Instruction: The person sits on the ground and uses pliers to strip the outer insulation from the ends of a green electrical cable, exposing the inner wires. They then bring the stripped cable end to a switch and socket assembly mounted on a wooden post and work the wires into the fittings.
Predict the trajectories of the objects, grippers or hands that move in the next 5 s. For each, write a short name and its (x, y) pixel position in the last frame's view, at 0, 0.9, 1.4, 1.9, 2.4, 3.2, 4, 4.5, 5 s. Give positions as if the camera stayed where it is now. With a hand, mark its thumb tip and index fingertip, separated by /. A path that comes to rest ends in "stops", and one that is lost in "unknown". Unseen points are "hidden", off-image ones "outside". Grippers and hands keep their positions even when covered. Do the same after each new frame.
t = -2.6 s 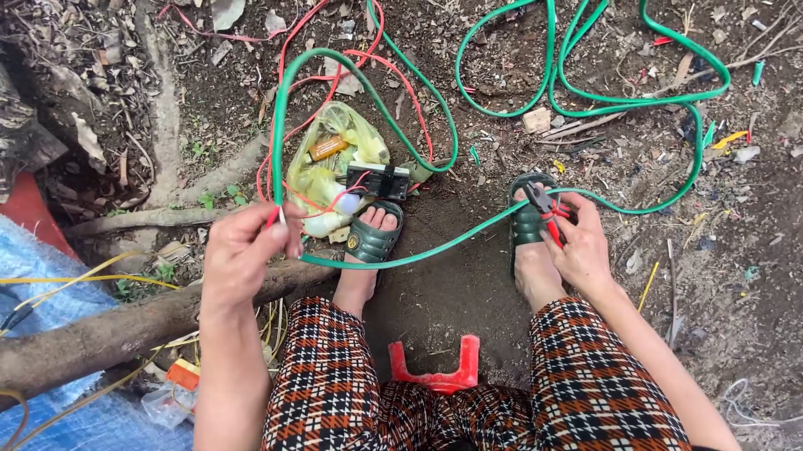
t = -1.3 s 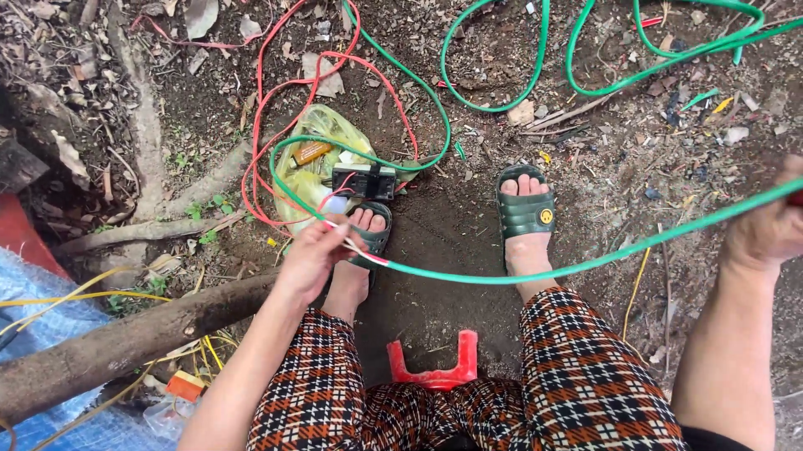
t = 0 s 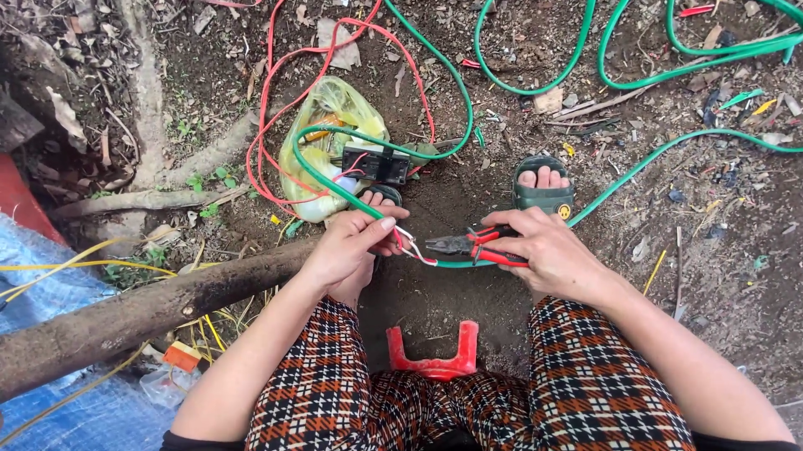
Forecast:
red-handled pliers: (482, 246) (480, 261) (486, 274) (523, 249) (525, 204) (516, 227) (509, 234) (509, 232) (495, 244)
green electrical cable: (420, 256) (431, 272) (435, 280) (446, 268) (516, 236) (507, 251) (501, 257) (505, 262) (496, 274)
left hand: (392, 220)/(407, 213) (419, 237)/(431, 229) (435, 250)/(444, 240) (433, 229)/(451, 226) (487, 210)/(497, 207) (503, 268)/(509, 257) (497, 272)/(498, 267) (486, 256)/(502, 246) (485, 266)/(479, 271)
right hand: (499, 266)/(483, 247) (504, 289)/(488, 266) (516, 300)/(496, 276) (524, 282)/(512, 260) (516, 258)/(517, 255) (506, 279)/(517, 276) (502, 282)/(510, 279) (501, 283)/(513, 280) (492, 295)/(504, 288)

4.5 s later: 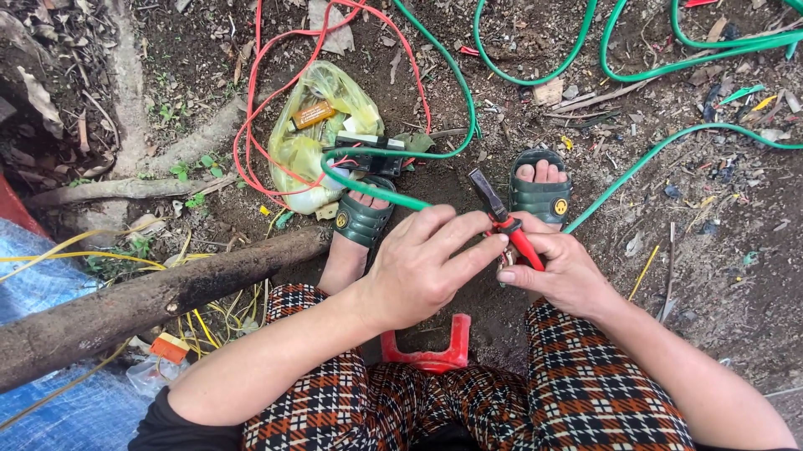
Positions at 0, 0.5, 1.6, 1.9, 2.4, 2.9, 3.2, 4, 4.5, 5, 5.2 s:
red-handled pliers: (507, 224) (492, 236) (480, 251) (479, 249) (478, 251) (483, 246) (481, 247) (479, 247) (506, 251) outside outside
green electrical cable: (503, 256) (493, 267) (484, 283) (483, 283) (482, 283) (485, 280) (484, 281) (484, 282) (481, 288) (406, 430) outside
left hand: (485, 249)/(501, 239) (483, 259)/(476, 265) (472, 283)/(478, 289) (465, 282)/(479, 286) (467, 289)/(478, 290) (469, 280)/(477, 284) (468, 285)/(479, 287) (468, 282)/(477, 286) (475, 330)/(475, 289) (412, 433)/(422, 435) outside
right hand: (497, 276)/(509, 273) (488, 288)/(501, 281) (481, 300)/(499, 296) (482, 301)/(499, 294) (483, 302)/(498, 295) (483, 298)/(498, 291) (483, 299)/(498, 290) (482, 299)/(497, 291) (487, 317)/(505, 310) outside outside

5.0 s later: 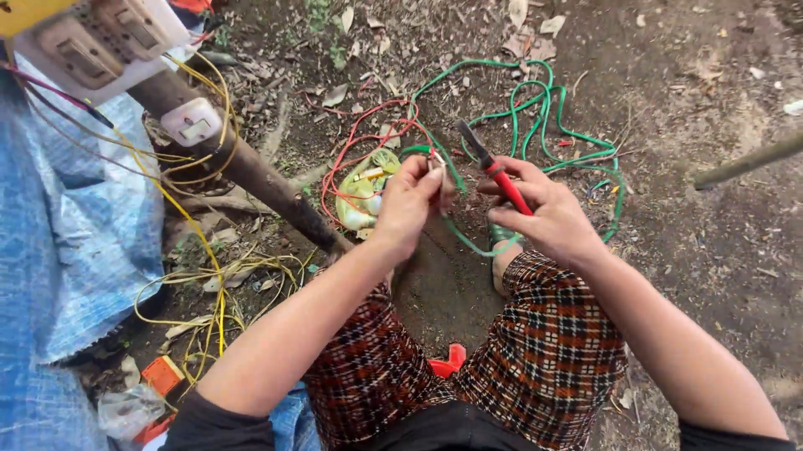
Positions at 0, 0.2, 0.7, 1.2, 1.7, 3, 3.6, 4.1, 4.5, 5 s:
red-handled pliers: (494, 170) (507, 206) (485, 226) (488, 241) (484, 255) (484, 266) (503, 246) (506, 244) (513, 246) (519, 243)
green electrical cable: (437, 165) (428, 175) (437, 211) (446, 218) (450, 234) (445, 242) (450, 224) (461, 225) (466, 231) (471, 223)
left hand: (439, 169)/(443, 170) (425, 192)/(430, 191) (431, 222)/(434, 221) (444, 228)/(439, 228) (446, 246)/(439, 243) (440, 248)/(435, 251) (442, 236)/(450, 233) (459, 239)/(464, 231) (466, 245)/(470, 236) (473, 236)/(477, 224)
right hand: (490, 215)/(484, 193) (505, 248)/(494, 208) (499, 257)/(493, 237) (518, 258)/(495, 243) (525, 275)/(494, 254) (505, 291)/(503, 277) (522, 273)/(503, 248) (527, 273)/(513, 252) (538, 276)/(520, 253) (535, 272)/(524, 249)

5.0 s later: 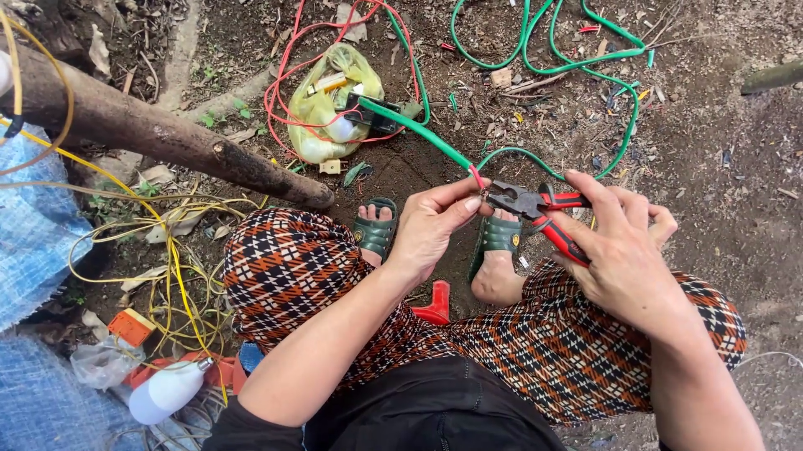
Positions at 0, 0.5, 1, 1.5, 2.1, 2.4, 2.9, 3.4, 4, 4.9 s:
red-handled pliers: (541, 210) (532, 213) (531, 235) (522, 250) (522, 254) (515, 253) (521, 245) (517, 251) (519, 244) (512, 242)
green electrical cable: (478, 179) (485, 186) (494, 210) (491, 224) (494, 224) (487, 226) (489, 218) (489, 225) (491, 218) (489, 212)
left hand: (478, 200)/(487, 180) (488, 211)/(497, 192) (482, 235)/(500, 223) (478, 251)/(495, 237) (479, 250)/(495, 237) (475, 251)/(490, 239) (475, 241)/(490, 229) (479, 249)/(492, 237) (482, 241)/(495, 230) (481, 235)/(493, 226)
right hand: (556, 253)/(545, 222) (554, 255)/(538, 224) (576, 268)/(538, 240) (568, 264)/(543, 247) (538, 273)/(540, 226) (543, 265)/(539, 232) (546, 255)/(542, 255) (536, 259)/(540, 257) (554, 260)/(540, 246) (545, 257)/(543, 253)

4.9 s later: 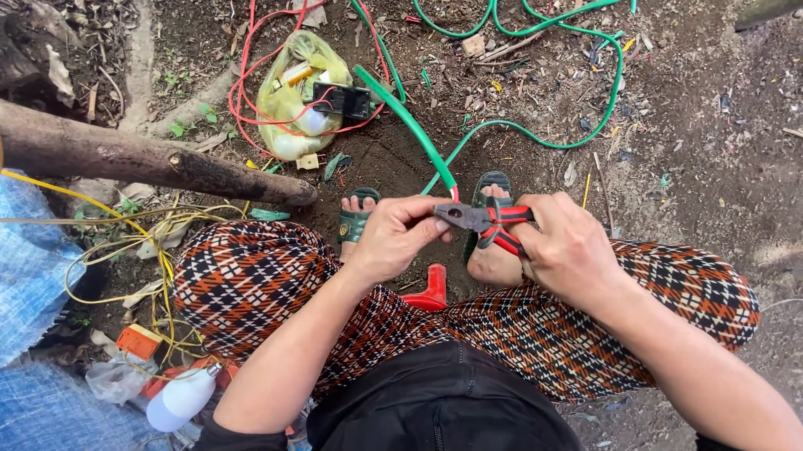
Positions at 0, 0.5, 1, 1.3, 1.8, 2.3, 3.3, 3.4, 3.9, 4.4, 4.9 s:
red-handled pliers: (489, 223) (503, 212) (488, 211) (485, 211) (489, 210) (492, 209) (493, 226) (491, 227) (489, 229) (483, 218) (492, 224)
green electrical cable: (454, 197) (447, 186) (440, 180) (442, 176) (449, 172) (449, 175) (439, 202) (437, 204) (436, 202) (430, 202) (440, 199)
left hand: (448, 221)/(461, 210) (446, 212)/(453, 197) (445, 211)/(450, 197) (449, 204)/(456, 194) (452, 199)/(458, 197) (452, 202)/(457, 206) (450, 221)/(461, 198) (448, 221)/(455, 199) (446, 222)/(454, 200) (445, 219)/(445, 189) (455, 215)/(459, 182)
right hand: (524, 235)/(522, 231) (500, 258)/(482, 209) (511, 249)/(500, 217) (524, 249)/(506, 218) (519, 236)/(521, 227) (513, 236)/(514, 227) (515, 238)/(505, 225) (514, 239)/(505, 226) (484, 255)/(514, 241) (504, 263)/(497, 226) (495, 254)/(501, 246)

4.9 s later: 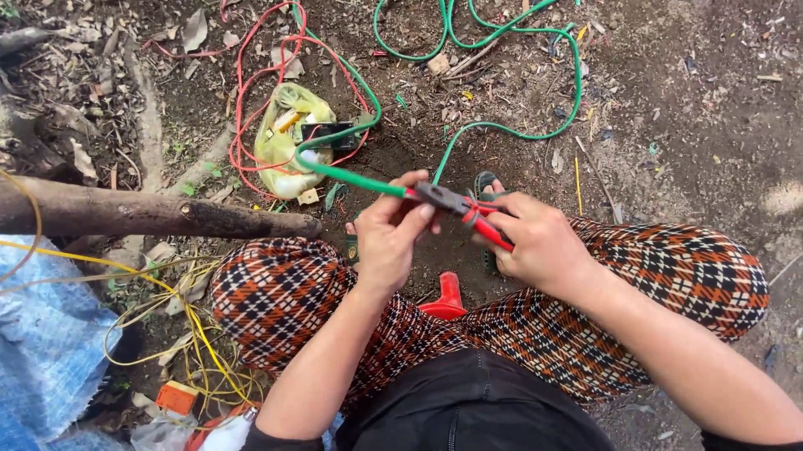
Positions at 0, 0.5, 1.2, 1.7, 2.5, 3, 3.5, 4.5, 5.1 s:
red-handled pliers: (470, 210) (509, 175) (493, 182) (485, 183) (486, 189) (481, 193) (489, 190) (449, 242) (450, 244)
green electrical cable: (415, 195) (420, 176) (423, 166) (422, 166) (430, 174) (433, 169) (421, 171) (409, 231) (404, 232)
left hand: (432, 207)/(429, 176) (433, 189)/(427, 154) (433, 174)/(418, 132) (433, 175)/(416, 135) (438, 182)/(425, 145) (439, 187)/(430, 147) (432, 189)/(420, 144) (405, 256)/(425, 213) (404, 253)/(419, 218)
right hand: (479, 238)/(483, 229) (505, 211)/(502, 178) (524, 166)/(512, 157) (519, 161)/(507, 153) (507, 163)/(541, 196) (484, 236)/(469, 222) (495, 243)/(467, 183) (505, 232)/(469, 227) (494, 243)/(468, 234)

